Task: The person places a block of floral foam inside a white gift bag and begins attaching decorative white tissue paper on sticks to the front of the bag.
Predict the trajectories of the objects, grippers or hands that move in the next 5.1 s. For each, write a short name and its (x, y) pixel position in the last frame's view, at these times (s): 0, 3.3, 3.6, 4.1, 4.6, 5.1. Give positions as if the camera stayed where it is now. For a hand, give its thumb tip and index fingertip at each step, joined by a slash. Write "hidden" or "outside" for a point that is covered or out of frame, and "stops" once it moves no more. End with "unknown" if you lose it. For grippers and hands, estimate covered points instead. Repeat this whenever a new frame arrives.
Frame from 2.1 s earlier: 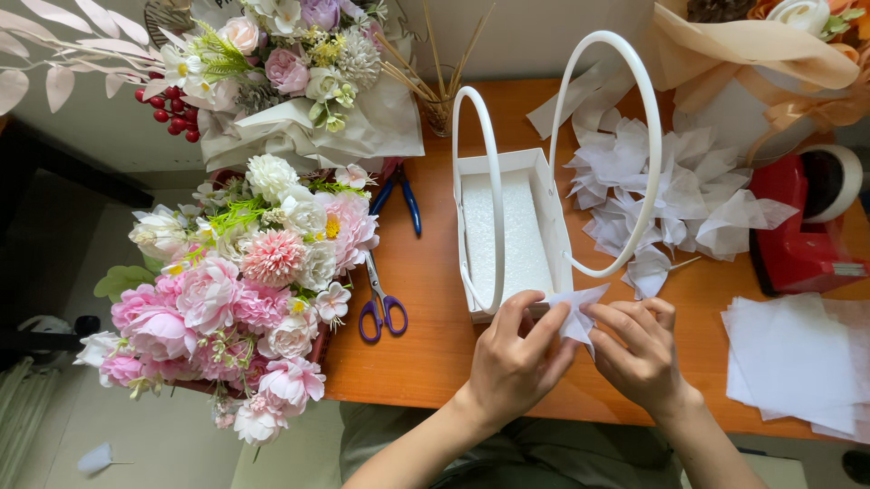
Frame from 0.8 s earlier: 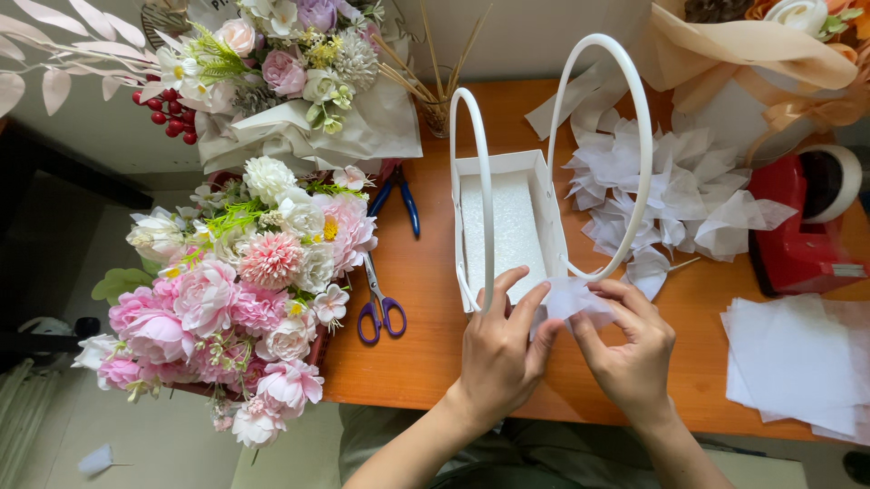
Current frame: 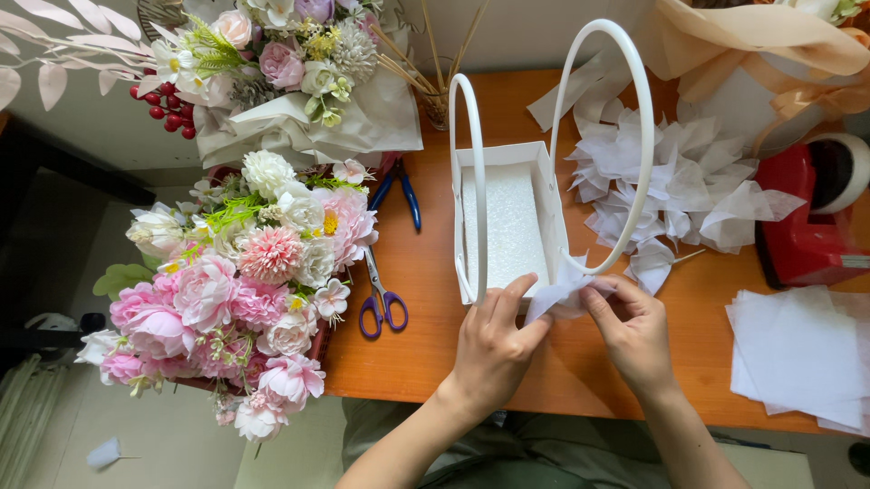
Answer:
white tissue paper on a stick: (565, 289) (547, 287) stops
white tissue paper on a stick: (652, 264) (749, 289) (739, 355) (563, 362) (542, 302) (534, 286)
right hand: (586, 291)/(579, 294) (723, 293)/(734, 289) (698, 357)/(693, 352) (550, 355)/(542, 348) (549, 309)/(543, 320) (539, 304)/(551, 307)

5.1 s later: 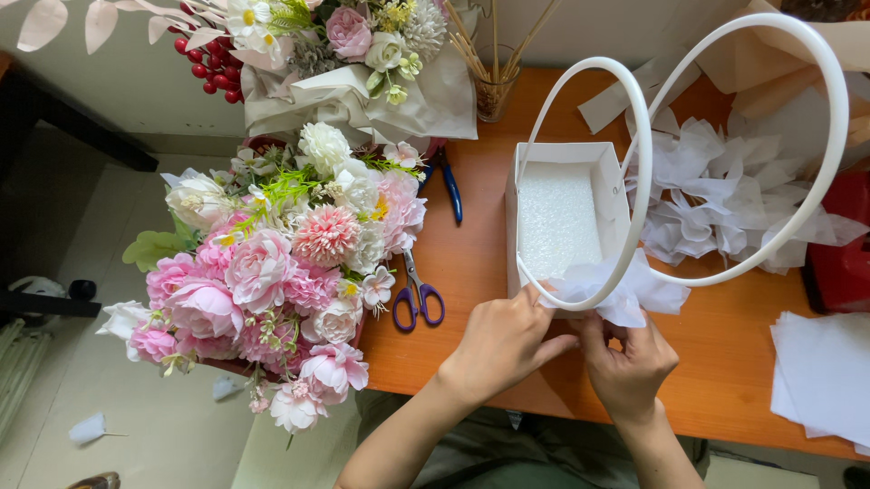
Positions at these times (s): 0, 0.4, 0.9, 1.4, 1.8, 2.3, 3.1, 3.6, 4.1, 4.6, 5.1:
white tissue paper on a stick: (601, 291) (591, 323) (605, 328) (598, 327) (598, 324) (596, 326) (588, 315) (606, 317) (594, 321) (600, 307) (586, 318)
left hand: (575, 341)/(555, 289) (578, 333)/(583, 275) (578, 343)/(553, 297) (576, 342)/(552, 295) (577, 340)/(552, 296) (576, 338)/(556, 292) (560, 336)/(544, 300) (588, 345)/(579, 310) (564, 313)/(574, 305) (600, 312)/(596, 301) (555, 310)/(564, 298)
right hand: (597, 309)/(609, 313) (593, 316)/(608, 302) (623, 317)/(613, 306) (612, 311)/(610, 308) (603, 311)/(603, 309) (608, 314)/(605, 309) (590, 315)/(600, 310) (634, 347)/(634, 338) (618, 323)/(625, 313) (612, 323)/(610, 320) (604, 344)/(602, 340)

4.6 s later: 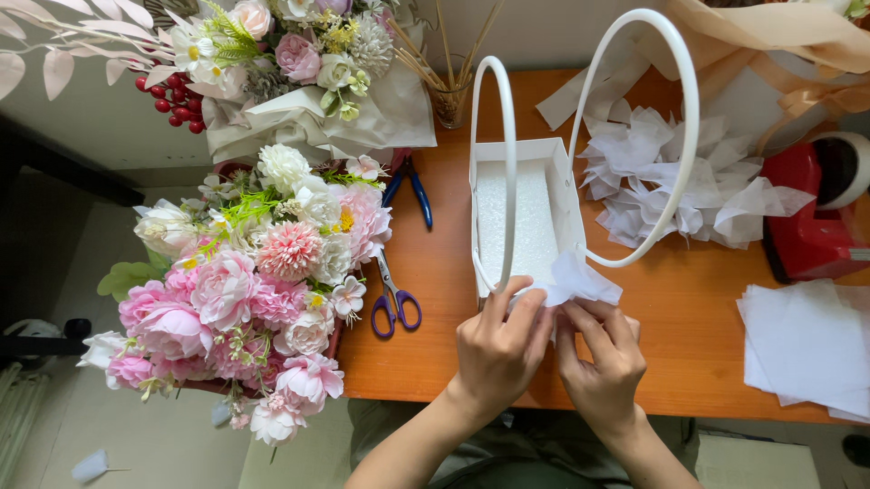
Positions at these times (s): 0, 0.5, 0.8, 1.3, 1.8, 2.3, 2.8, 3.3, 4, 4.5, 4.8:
white tissue paper on a stick: (585, 280) (585, 280) (585, 280) (589, 287) (593, 295) (592, 292) (582, 278) (583, 276) (589, 299) (587, 278) (590, 283)
white tissue paper on a stick: (551, 296) (539, 308) (549, 302) (547, 301) (550, 296) (543, 295) (546, 289) (549, 276) (551, 277) (555, 279) (551, 293)
left hand: (547, 301)/(541, 291) (509, 303)/(514, 290) (565, 318)/(556, 298) (527, 295)/(525, 307) (539, 296)/(525, 268) (578, 342)/(567, 334) (553, 313)/(560, 293) (548, 304)/(556, 288) (552, 298)/(558, 293) (559, 315)/(568, 301) (541, 321)/(542, 321)
right hand: (567, 311)/(563, 308) (560, 332)/(557, 328) (595, 315)/(602, 308) (600, 298)/(593, 311) (594, 322)/(594, 324) (598, 305)/(596, 304) (592, 305)/(585, 320) (592, 307)/(583, 334) (580, 307)/(589, 306) (614, 267)/(607, 274) (623, 292)/(621, 290)

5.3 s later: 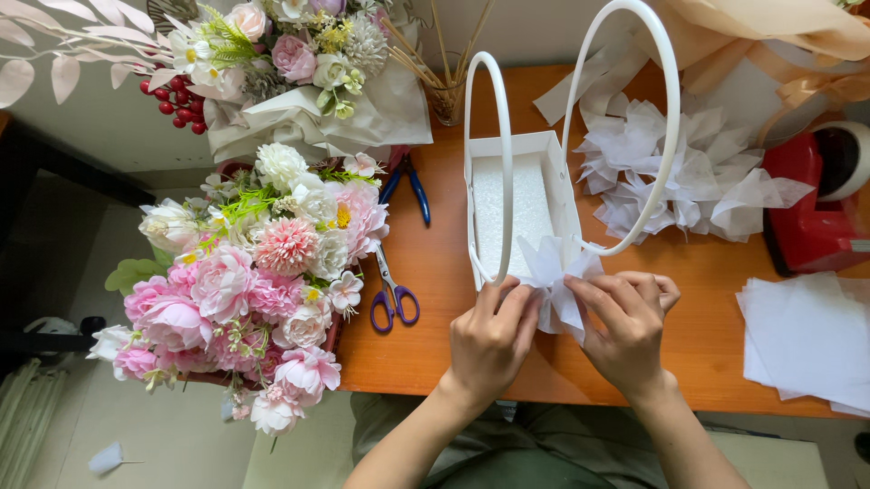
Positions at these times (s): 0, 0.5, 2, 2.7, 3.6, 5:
white tissue paper on a stick: (756, 196) (756, 196) (850, 199) (685, 256) (734, 298) (606, 302)
left hand: (533, 294)/(530, 289) (469, 320)/(467, 316) (404, 317)/(408, 309) (402, 318)/(407, 316) (458, 309)/(470, 286) (473, 312)/(487, 290)
right hand: (576, 289)/(569, 282) (627, 303)/(627, 295) (796, 224)/outside (673, 285)/(699, 278) (702, 347)/(730, 340) (573, 325)/(610, 329)

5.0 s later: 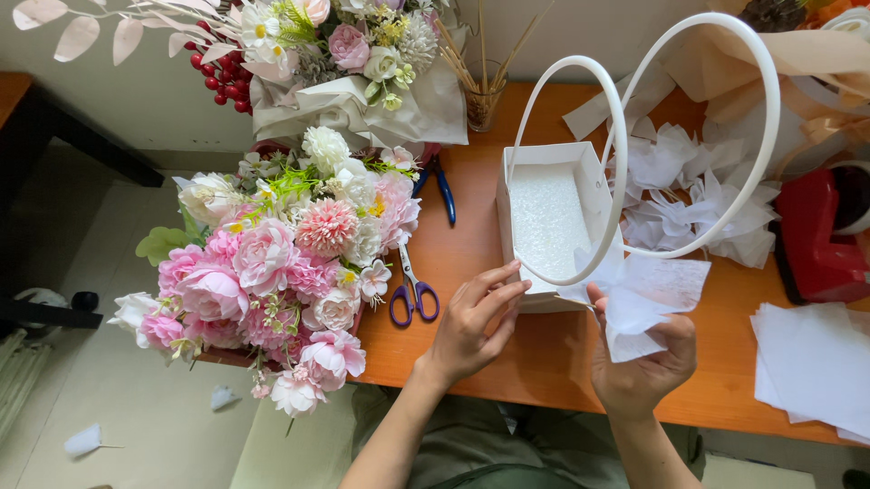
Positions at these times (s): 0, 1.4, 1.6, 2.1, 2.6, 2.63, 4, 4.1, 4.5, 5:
white tissue paper on a stick: (647, 302) (612, 289) (607, 298) (597, 295) (590, 294) (590, 293) (578, 281) (578, 281) (571, 278) (570, 272)
left hand: (507, 305)/(526, 283) (557, 226)/(517, 265) (556, 227)/(516, 263) (557, 225)/(519, 263) (560, 225)/(519, 260) (559, 225)/(519, 259) (566, 221)/(521, 257) (567, 221)/(522, 256) (570, 220)/(530, 256) (570, 222)/(532, 256)
right hand: (609, 323)/(650, 328) (589, 310)/(598, 311) (602, 305)/(608, 314) (599, 307)/(588, 303) (575, 300)/(583, 306) (576, 300)/(582, 307) (567, 291)/(572, 305) (568, 289)/(572, 304) (572, 294)/(574, 298) (584, 290)/(576, 299)

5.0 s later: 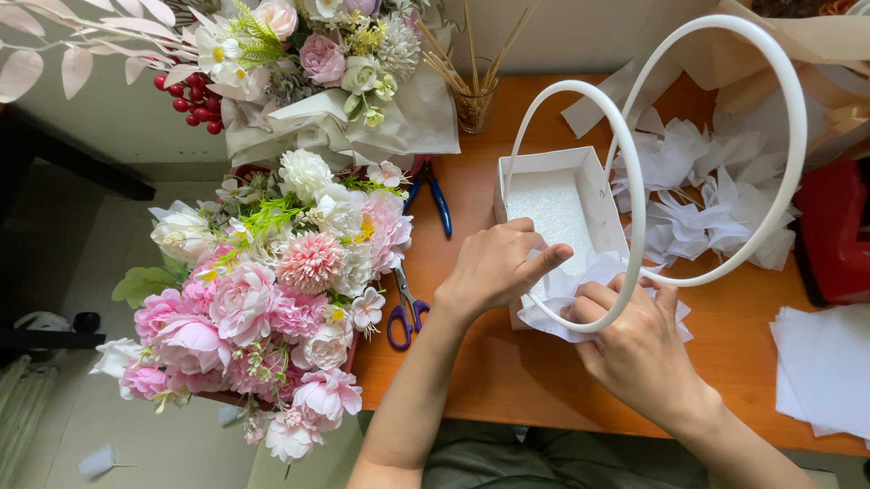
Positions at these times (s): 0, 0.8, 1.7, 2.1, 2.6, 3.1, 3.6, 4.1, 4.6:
white tissue paper on a stick: (571, 296) (597, 309) (594, 316) (590, 315) (596, 314) stops
white tissue paper on a stick: hidden (771, 231) (771, 231) (771, 231) (771, 231) (771, 231) (771, 231) (810, 229) outside
left hand: (568, 248)/(530, 277) (546, 332)/(534, 319) (574, 369)/(548, 357) (593, 351)/(551, 327) (568, 342)/(547, 355) (545, 348)/(528, 355) (465, 325)/(460, 347) (452, 318)/(452, 340) (457, 321)/(456, 347)
right hand: (588, 315)/(579, 326) (614, 359)/(633, 335) (593, 337)/(587, 339) (598, 342)/(599, 350) (610, 341)/(621, 349) (637, 376)/(639, 351) (768, 270)/(791, 236) (769, 231)/(809, 226) (812, 282)/(840, 279)

